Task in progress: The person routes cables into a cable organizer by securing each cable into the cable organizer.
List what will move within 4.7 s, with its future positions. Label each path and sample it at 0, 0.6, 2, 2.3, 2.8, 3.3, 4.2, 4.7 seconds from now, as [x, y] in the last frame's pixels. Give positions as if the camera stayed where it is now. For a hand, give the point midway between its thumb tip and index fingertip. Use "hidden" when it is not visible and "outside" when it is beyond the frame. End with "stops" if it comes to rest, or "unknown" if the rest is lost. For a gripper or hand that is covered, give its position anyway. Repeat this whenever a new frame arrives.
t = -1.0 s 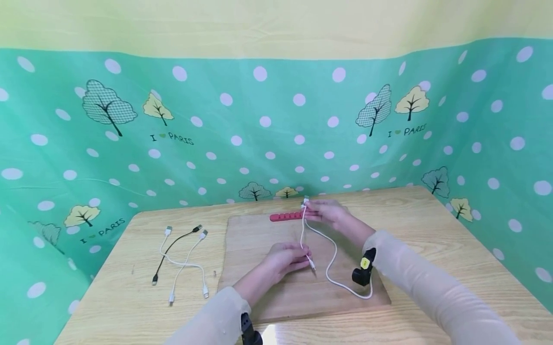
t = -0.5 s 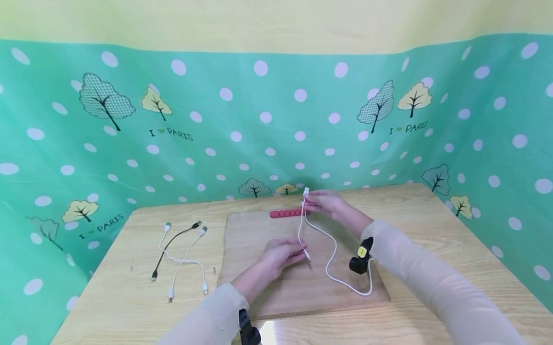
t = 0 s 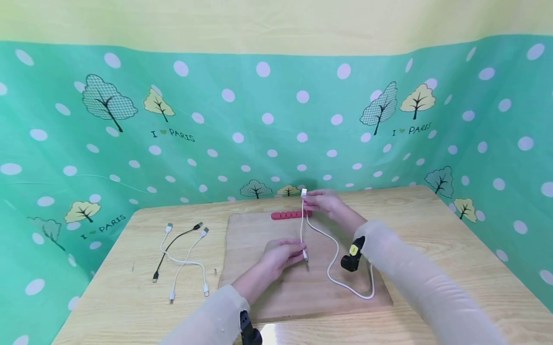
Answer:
short white USB cable: [302, 228] [305, 228] [307, 232] [308, 232] [308, 235] stops
left hand: [301, 246] [306, 249] [308, 249] [308, 251] [308, 255] [310, 265] [280, 246] [253, 227]
right hand: [301, 197] [302, 199] [296, 206] [297, 207] [298, 206] [301, 205] [305, 209] [298, 212]

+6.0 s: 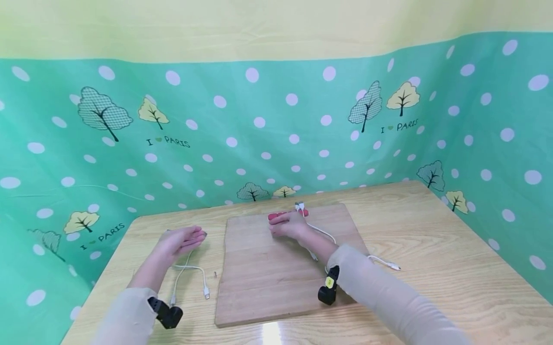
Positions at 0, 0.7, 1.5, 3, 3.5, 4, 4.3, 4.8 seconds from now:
medium white USB cable: [181, 266] [181, 266] [181, 266] [181, 266] [183, 265] [184, 260] [187, 256] [194, 256]
left hand: [192, 230] [171, 228] [153, 236] [160, 241] unknown
right hand: [266, 228] [242, 241] [222, 250] [191, 267] [188, 273] [188, 275] [189, 272] [193, 276]

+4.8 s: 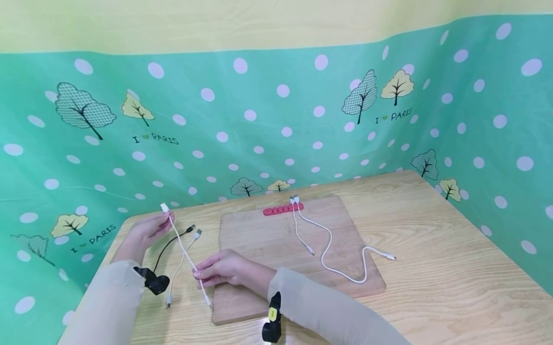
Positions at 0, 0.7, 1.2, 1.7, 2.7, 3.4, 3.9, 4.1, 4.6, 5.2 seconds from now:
medium white USB cable: [188, 256] [203, 257] [219, 250] [236, 247] [275, 242] [294, 245] [300, 245] [302, 245] [301, 249] [300, 251]
left hand: [166, 215] [181, 214] [196, 206] [212, 202] [259, 193] [279, 195] [282, 198] stops
right hand: [188, 277] [204, 280] [222, 275] [241, 274] [277, 270] [295, 269] [303, 269] [305, 269] [303, 276] [303, 277]

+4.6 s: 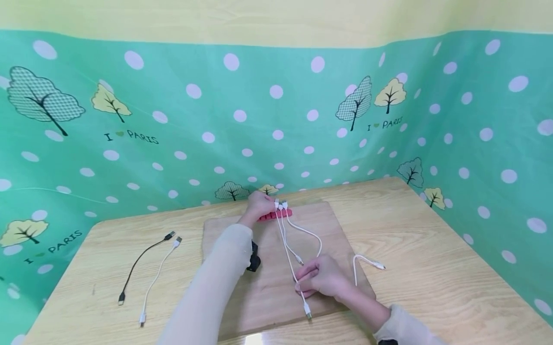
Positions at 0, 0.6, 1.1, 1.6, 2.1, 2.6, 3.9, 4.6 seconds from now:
left hand: [269, 209] [269, 208] [266, 207] [267, 207] [264, 207] [249, 209] [198, 226] [173, 236]
right hand: [292, 288] [292, 289] [291, 288] [294, 291] [297, 289] [300, 279] [269, 264] [246, 267]

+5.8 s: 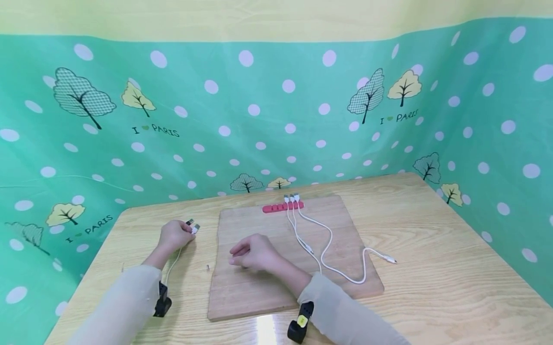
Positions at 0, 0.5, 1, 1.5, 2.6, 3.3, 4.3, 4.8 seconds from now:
short white USB cable: [175, 263] [176, 262] [178, 264] [180, 265] [199, 256] [216, 248] [241, 243] [253, 236]
left hand: [186, 238] [187, 239] [185, 238] [184, 239] [197, 228] [209, 220] [231, 216] [242, 210]
right hand: [225, 261] [211, 265] [201, 265] [190, 267] [189, 270] [211, 264] [238, 260] [252, 255]

